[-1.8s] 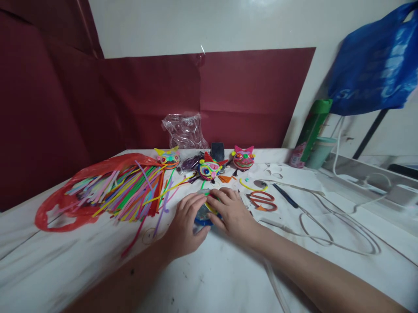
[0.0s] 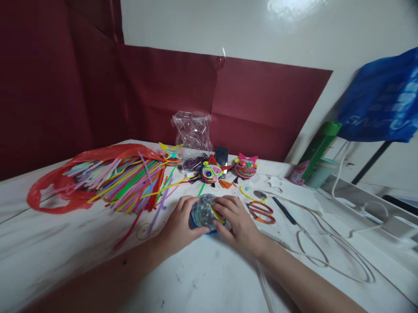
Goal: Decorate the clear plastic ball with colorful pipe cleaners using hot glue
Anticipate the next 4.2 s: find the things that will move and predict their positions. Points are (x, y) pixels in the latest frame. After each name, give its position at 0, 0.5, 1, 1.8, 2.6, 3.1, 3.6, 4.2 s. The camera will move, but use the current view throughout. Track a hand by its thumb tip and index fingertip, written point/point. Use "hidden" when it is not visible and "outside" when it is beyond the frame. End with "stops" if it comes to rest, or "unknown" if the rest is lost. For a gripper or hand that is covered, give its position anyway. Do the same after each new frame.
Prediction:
left hand: (203, 226)/(201, 201) (188, 203)/(190, 204) (189, 203)/(190, 205) (188, 202)/(184, 199) (182, 205)/(183, 203) (186, 201)/(183, 200) stops

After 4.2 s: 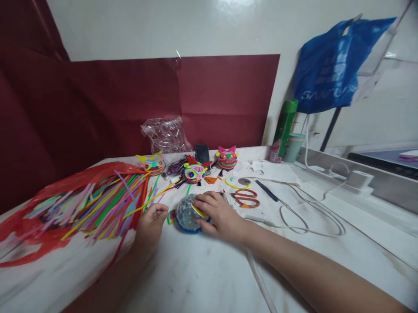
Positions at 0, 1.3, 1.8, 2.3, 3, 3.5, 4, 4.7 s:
clear plastic ball with blue pipe cleaner base: (189, 214) (188, 216) (185, 212) (183, 208) (181, 210) (181, 212) stops
left hand: (168, 211)/(166, 211) (190, 230)/(183, 202) (183, 220)/(173, 198) (180, 219)/(170, 198) (182, 221)/(169, 198) (183, 225)/(173, 199) stops
right hand: (197, 221)/(190, 207) (195, 227)/(189, 212) (202, 204)/(198, 198) (200, 209)/(195, 203) (194, 217)/(192, 202) (191, 220)/(188, 207) (191, 220)/(193, 200) (199, 215)/(186, 209)

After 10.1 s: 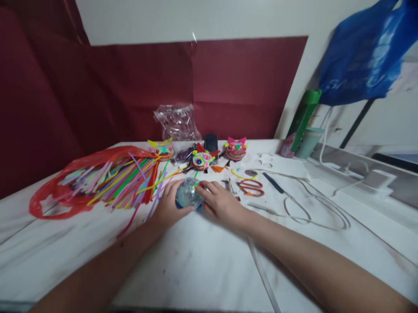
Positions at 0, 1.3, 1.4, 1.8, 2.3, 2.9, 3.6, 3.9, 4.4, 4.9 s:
left hand: (191, 205)/(184, 181) (193, 209)/(186, 182) (192, 206)/(185, 181) (190, 207)/(185, 182) (180, 193)/(179, 185) (175, 189)/(179, 185) (180, 191)/(174, 192) (181, 193)/(174, 191) (177, 191)/(176, 192) (181, 193)/(175, 191)
right hand: (203, 202)/(194, 189) (202, 204)/(192, 190) (203, 202)/(192, 190) (204, 203)/(193, 192) (200, 209)/(188, 197) stops

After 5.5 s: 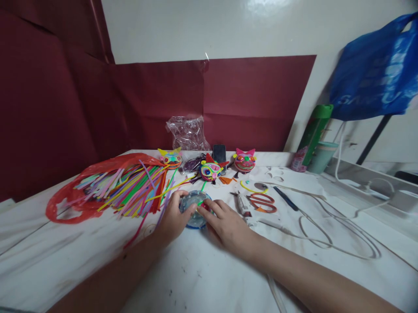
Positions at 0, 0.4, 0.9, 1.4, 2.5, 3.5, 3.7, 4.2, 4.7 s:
left hand: (193, 204)/(187, 194) (190, 203)/(186, 194) (185, 194)/(181, 192) (184, 194)/(181, 193) (184, 195)/(181, 194) (193, 203)/(187, 196) (194, 204)/(188, 195) (194, 204)/(188, 196) (197, 207)/(190, 194)
right hand: (209, 225)/(196, 209) (212, 216)/(204, 196) (215, 211)/(210, 197) (212, 219)/(202, 203) (213, 208)/(210, 208) (209, 218)/(203, 200) (209, 218)/(202, 200) (210, 219)/(202, 201) (209, 219)/(210, 192)

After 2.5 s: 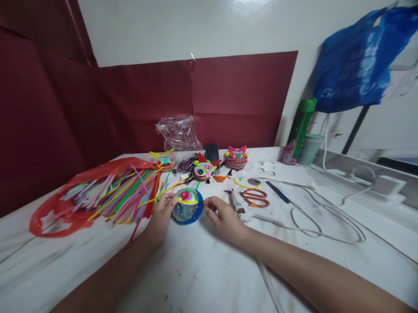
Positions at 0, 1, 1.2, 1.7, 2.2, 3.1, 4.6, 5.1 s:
clear plastic ball with blue pipe cleaner base: (187, 206) (192, 210) (193, 210) (192, 211) (194, 209) (188, 205) (197, 207) (202, 204)
left hand: (176, 197)/(175, 197) (186, 205)/(180, 198) (187, 205)/(181, 197) (187, 206)/(181, 198) (190, 208)/(183, 196) (179, 203)/(182, 196) (196, 220)/(187, 194) (169, 194)/(166, 189)
right hand: (207, 209)/(203, 208) (202, 219)/(195, 201) (202, 219)/(194, 202) (204, 219)/(195, 202) (203, 219)/(202, 192) (211, 202)/(206, 203) (204, 220)/(200, 192) (206, 214)/(206, 188)

